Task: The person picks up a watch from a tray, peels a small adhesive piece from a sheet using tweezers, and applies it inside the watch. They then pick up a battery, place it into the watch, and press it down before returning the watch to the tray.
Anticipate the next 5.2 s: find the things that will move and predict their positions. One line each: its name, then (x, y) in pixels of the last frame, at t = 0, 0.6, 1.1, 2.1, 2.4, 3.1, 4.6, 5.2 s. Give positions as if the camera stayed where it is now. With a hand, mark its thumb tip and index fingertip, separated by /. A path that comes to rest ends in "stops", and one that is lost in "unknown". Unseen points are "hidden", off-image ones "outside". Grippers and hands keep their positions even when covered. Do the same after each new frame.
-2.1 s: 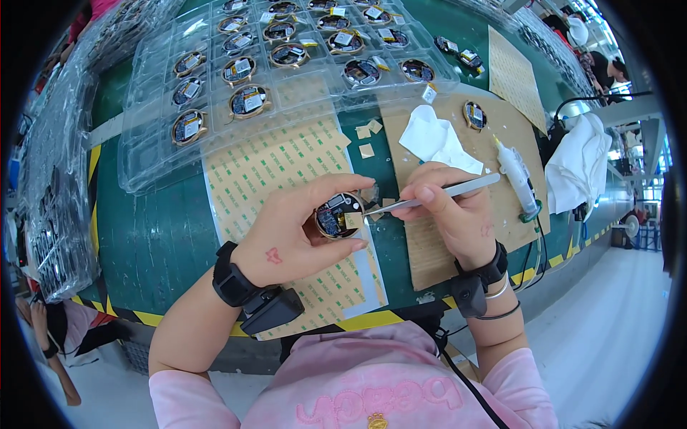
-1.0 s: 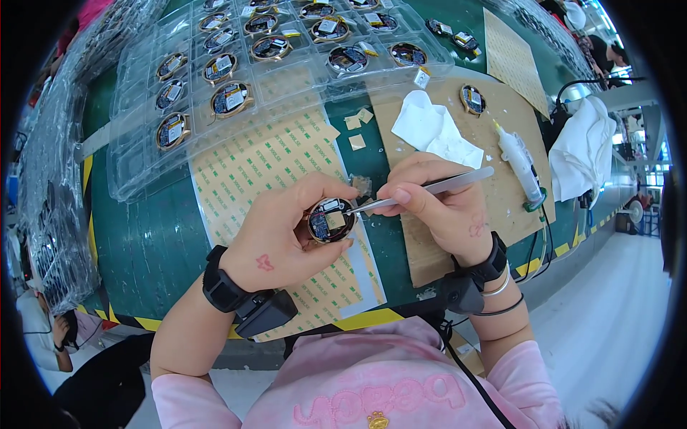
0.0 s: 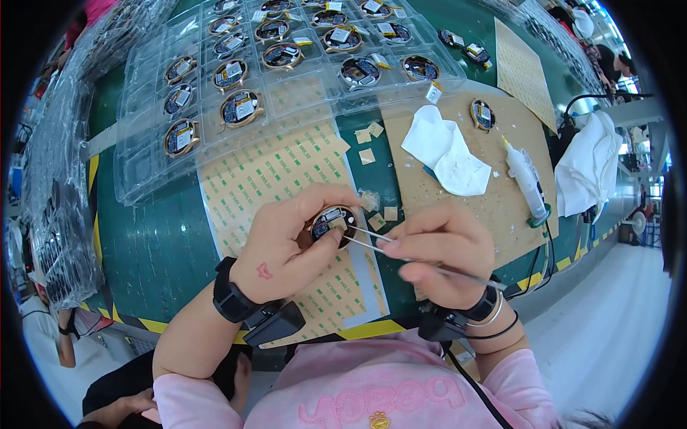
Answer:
metal tweezers: (424, 261) (417, 218) (396, 229) (440, 169) (431, 177) (371, 277) (400, 236) (387, 233)
open rose-gold watch case: (334, 226) (317, 214) (322, 204) (326, 205) (324, 208) (334, 195) (316, 228) (315, 226)
small tan adhesive square: (337, 224) (329, 227) (329, 218) (370, 168) stops
small silver battery with yellow tape: hidden hidden hidden hidden hidden (303, 226) (339, 220) (332, 225)
left hand: (332, 230)/(350, 200) (318, 214)/(338, 186) (312, 210)/(334, 180) (341, 232)/(336, 176) (341, 239)/(336, 180) (312, 251)/(328, 158) (313, 244)/(327, 189) (304, 234)/(320, 193)
right hand: (391, 266)/(394, 251) (374, 221)/(376, 196) (360, 219)/(361, 203) (397, 169)/(401, 155) (397, 170)/(400, 153) (343, 240)/(329, 227) (351, 228)/(348, 214) (349, 230)/(353, 221)

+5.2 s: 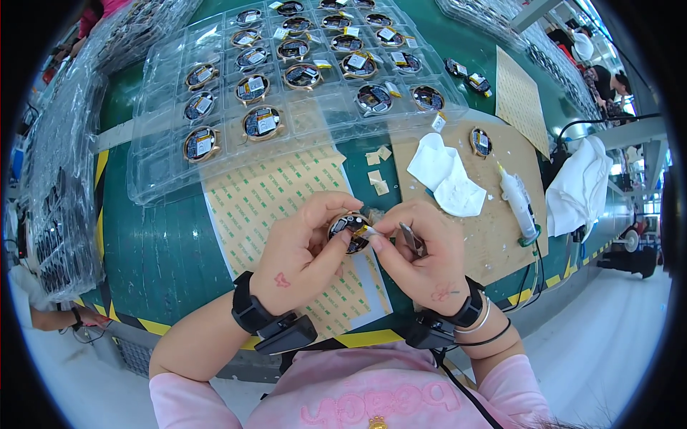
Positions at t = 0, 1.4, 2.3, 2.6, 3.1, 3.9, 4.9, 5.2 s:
metal tweezers: (411, 239) (401, 246) (393, 241) (402, 238) (405, 239) (403, 237) (381, 245) (409, 218)
open rose-gold watch case: (350, 233) (358, 227) (356, 224) (352, 227) (350, 230) (358, 225) (358, 229) (365, 233)
left hand: (339, 239)/(356, 206) (349, 234)/(364, 200) (344, 237)/(357, 199) (340, 236)/(353, 200) (340, 234)/(353, 205) (349, 233)/(357, 200) (349, 236)/(355, 197) (353, 238)/(364, 208)

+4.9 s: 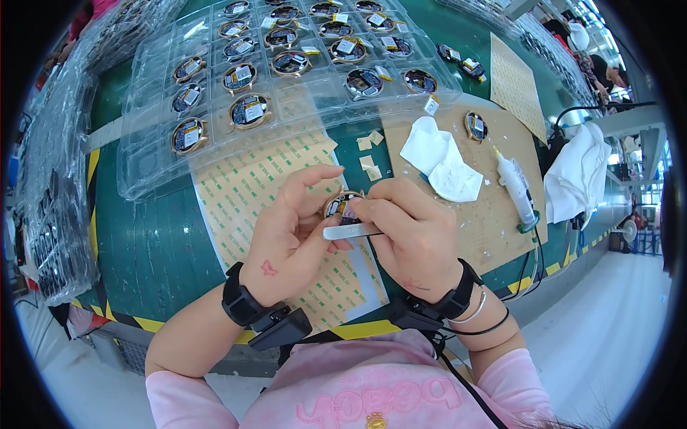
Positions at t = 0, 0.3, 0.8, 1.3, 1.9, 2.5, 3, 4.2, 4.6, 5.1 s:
metal tweezers: (370, 228) (400, 199) (400, 200) (403, 212) (407, 204) (399, 203) (420, 208) (454, 255) (408, 301) (405, 352)
open rose-gold watch case: (345, 212) (348, 217) (346, 218) (345, 232) (347, 231) (347, 237) (333, 233) (350, 244) (357, 247) (356, 242)
small silver battery with yellow tape: (349, 210) (352, 215) (350, 217) (351, 228) (354, 230) (353, 235) (341, 229) (355, 242) (362, 243) (360, 239)
left hand: (335, 220)/(340, 178) (340, 222)/(350, 190) (355, 236)/(358, 181) (362, 248)/(382, 198) (367, 256)/(383, 199) (363, 255)/(377, 198) (379, 248)/(371, 193) (399, 330)/(415, 253) (340, 365)/(364, 318) (323, 393)/(360, 334)
right hand: (374, 215)/(361, 206) (376, 215)/(379, 198) (367, 218)/(373, 204) (372, 226)/(378, 208) (381, 234)/(374, 218) (376, 232)/(367, 213) (381, 232)/(377, 204) (397, 310)/(395, 262) (344, 361)/(339, 295) (323, 410)/(319, 336)

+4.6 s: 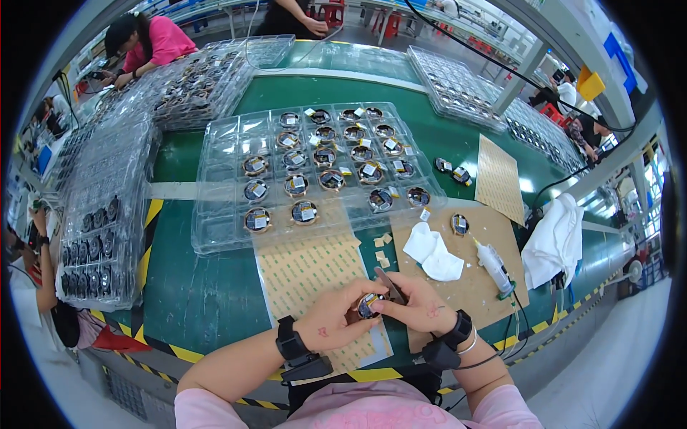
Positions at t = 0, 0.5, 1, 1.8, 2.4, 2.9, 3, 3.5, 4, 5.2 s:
metal tweezers: (393, 287) (391, 292) (412, 323) (342, 175) (305, 157) (353, 290) (353, 309) (425, 284) (424, 256) (395, 270)
open rose-gold watch case: (370, 306) (370, 302) (381, 312) (343, 207) stops
open rose-gold watch case: (332, 179) (332, 179) (332, 179) (332, 179) (339, 179) (369, 270) (373, 289) (373, 285) (349, 284) (345, 294)
small silver battery with yellow tape: (374, 304) (372, 300) (385, 310) (347, 207) stops
left hand: (371, 319)/(380, 290) (366, 324)/(379, 292) (381, 360)/(400, 324) (352, 324)/(354, 280) (321, 354)/(329, 324) (320, 325)/(308, 273) (328, 336)/(320, 280) (348, 332)/(355, 283) (374, 274)/(366, 242) (369, 269)/(358, 248)
right hand: (374, 309)/(372, 289) (369, 317)/(369, 291) (385, 349)/(388, 328) (330, 182)/(340, 178) (298, 182)/(313, 179) (327, 304)/(339, 295) (330, 328)/(340, 319) (444, 261)/(419, 267) (410, 260)/(415, 252) (380, 272)/(380, 259)

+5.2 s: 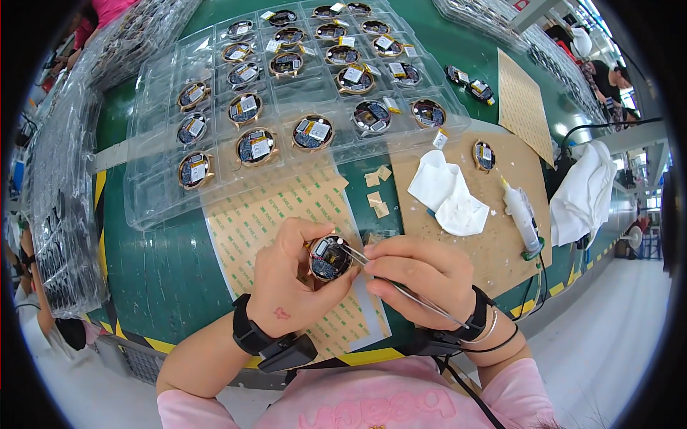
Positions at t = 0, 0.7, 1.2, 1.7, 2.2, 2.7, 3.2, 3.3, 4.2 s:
metal tweezers: (406, 290) (421, 250) (425, 263) (407, 288) (419, 273) (426, 255) (428, 271) (425, 286) (424, 282)
open rose-gold watch case: (330, 257) (332, 263) (335, 266) (329, 261) (332, 266) (337, 273) (338, 276) (337, 274) (355, 281)
left hand: (352, 269)/(328, 231) (348, 284)/(332, 234) (348, 286)/(335, 237) (353, 279)/(326, 233) (352, 285)/(330, 237) (357, 293)/(343, 245) (356, 294)/(343, 248) (355, 293)/(343, 247) (362, 301)/(370, 258)
right hand: (374, 286)/(374, 267) (393, 254)/(388, 249) (398, 269)/(392, 261) (377, 286)/(382, 269) (384, 277)/(385, 263) (396, 259)/(393, 256) (406, 279)/(401, 268) (395, 294)/(396, 278) (395, 296)/(399, 280)

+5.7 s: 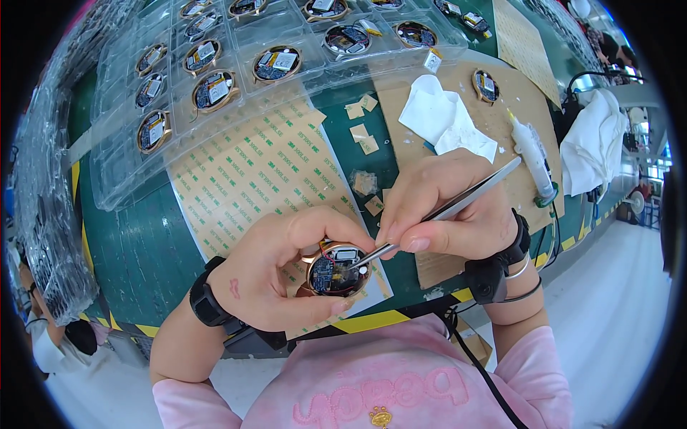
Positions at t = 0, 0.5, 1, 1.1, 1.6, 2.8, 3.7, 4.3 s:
metal tweezers: (438, 214) (441, 236) (393, 283) (391, 281) (346, 281) (315, 265) (278, 235) (269, 245)
open rose-gold watch case: (337, 270) (330, 258) (303, 226) (303, 224) (277, 217) (252, 220) (265, 232) (252, 242)
left hand: (343, 305)/(369, 246) (338, 296)/(360, 235) (329, 260)/(305, 184) (327, 258)/(301, 183) (316, 243)/(258, 175) (297, 239)/(219, 176) (308, 270)/(246, 189) (300, 278)/(222, 200)
right hand: (402, 252)/(400, 239) (408, 269)/(407, 246) (356, 276)/(364, 255) (355, 276)/(363, 256) (324, 272)/(319, 264) (307, 276)/(276, 249) (319, 269)/(288, 263) (309, 289)/(274, 275)

